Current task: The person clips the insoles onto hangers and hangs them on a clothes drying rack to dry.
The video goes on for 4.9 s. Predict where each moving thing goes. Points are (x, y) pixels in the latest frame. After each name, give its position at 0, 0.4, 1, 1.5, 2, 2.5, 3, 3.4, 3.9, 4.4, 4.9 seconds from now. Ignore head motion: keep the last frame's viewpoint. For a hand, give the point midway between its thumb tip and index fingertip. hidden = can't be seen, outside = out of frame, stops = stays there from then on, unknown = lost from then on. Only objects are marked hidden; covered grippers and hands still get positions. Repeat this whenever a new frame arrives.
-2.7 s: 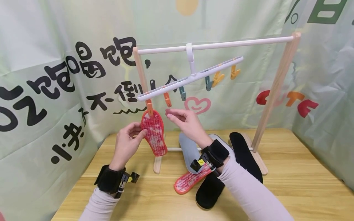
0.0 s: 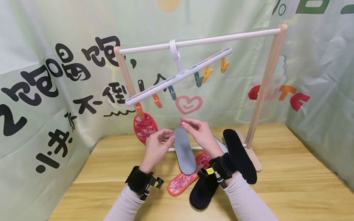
left hand: (178, 135) (177, 136) (176, 138) (176, 142) (176, 145) (177, 147) (179, 150) (179, 152) stops
right hand: (184, 121) (186, 124) (188, 130) (190, 133) (193, 137) (194, 141) (193, 144) (193, 149) (192, 150) stops

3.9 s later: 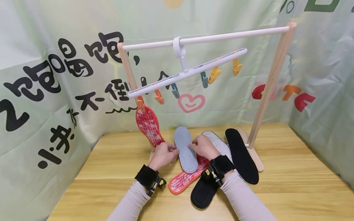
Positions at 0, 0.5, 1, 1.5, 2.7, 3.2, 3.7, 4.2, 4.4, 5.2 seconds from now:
gray insole: (186, 149) (186, 149) (185, 148) (184, 146) (183, 142) (182, 137) (179, 138) (178, 138) (178, 138) (175, 135)
left hand: (182, 151) (182, 153) (182, 152) (182, 150) (180, 144) (179, 141) (177, 137) (174, 134) (173, 133) (169, 131)
right hand: (194, 149) (193, 149) (191, 148) (191, 146) (191, 141) (191, 138) (189, 141) (189, 140) (189, 140) (182, 126)

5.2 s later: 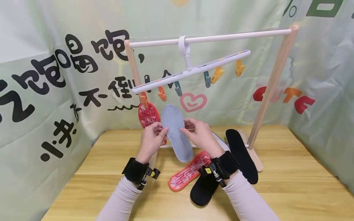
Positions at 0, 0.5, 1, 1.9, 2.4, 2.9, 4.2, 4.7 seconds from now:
right hand: (184, 125) (170, 102) (160, 92) (160, 92) (161, 92) stops

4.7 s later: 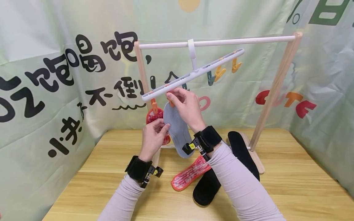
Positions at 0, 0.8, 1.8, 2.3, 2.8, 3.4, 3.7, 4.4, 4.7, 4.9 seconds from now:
gray insole: (179, 130) (178, 130) (179, 128) (180, 126) (177, 124) stops
left hand: (173, 125) (172, 125) (174, 127) (174, 129) (172, 131) (172, 135) (173, 137) (188, 141) (196, 142) (203, 144)
right hand: (169, 94) (170, 94) (173, 96) (179, 99) (186, 103) (204, 109) (214, 112) (233, 122) (236, 124) (239, 126)

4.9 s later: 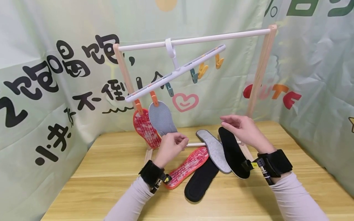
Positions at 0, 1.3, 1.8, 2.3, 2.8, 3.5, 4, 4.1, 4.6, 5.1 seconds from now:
black insole: (234, 152) (234, 152) (235, 153) (235, 153) (235, 154) (230, 155) (226, 158) (225, 158) (220, 159) (216, 159)
left hand: (191, 141) (220, 150) (227, 154) (229, 157) (229, 158) (224, 155) (221, 155) (220, 154) (216, 153) (211, 151)
right hand: (225, 122) (236, 144) (247, 152) (245, 156) (245, 156) (242, 159) (238, 161) (237, 161) (232, 162) (229, 159)

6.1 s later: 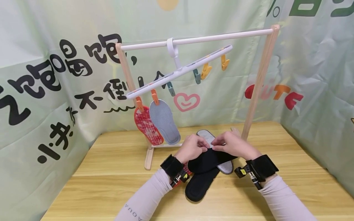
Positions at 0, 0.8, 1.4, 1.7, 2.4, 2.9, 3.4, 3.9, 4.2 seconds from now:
black insole: (211, 159) (211, 157) (213, 151) (211, 148) (207, 140) (206, 138) (205, 136) (202, 136) (200, 135)
left hand: (211, 149) (208, 146) (201, 141) (197, 141) (191, 135) (191, 134) (193, 136) (197, 138) (198, 139)
right hand: (214, 148) (212, 150) (212, 143) (212, 140) (211, 133) (211, 131) stops

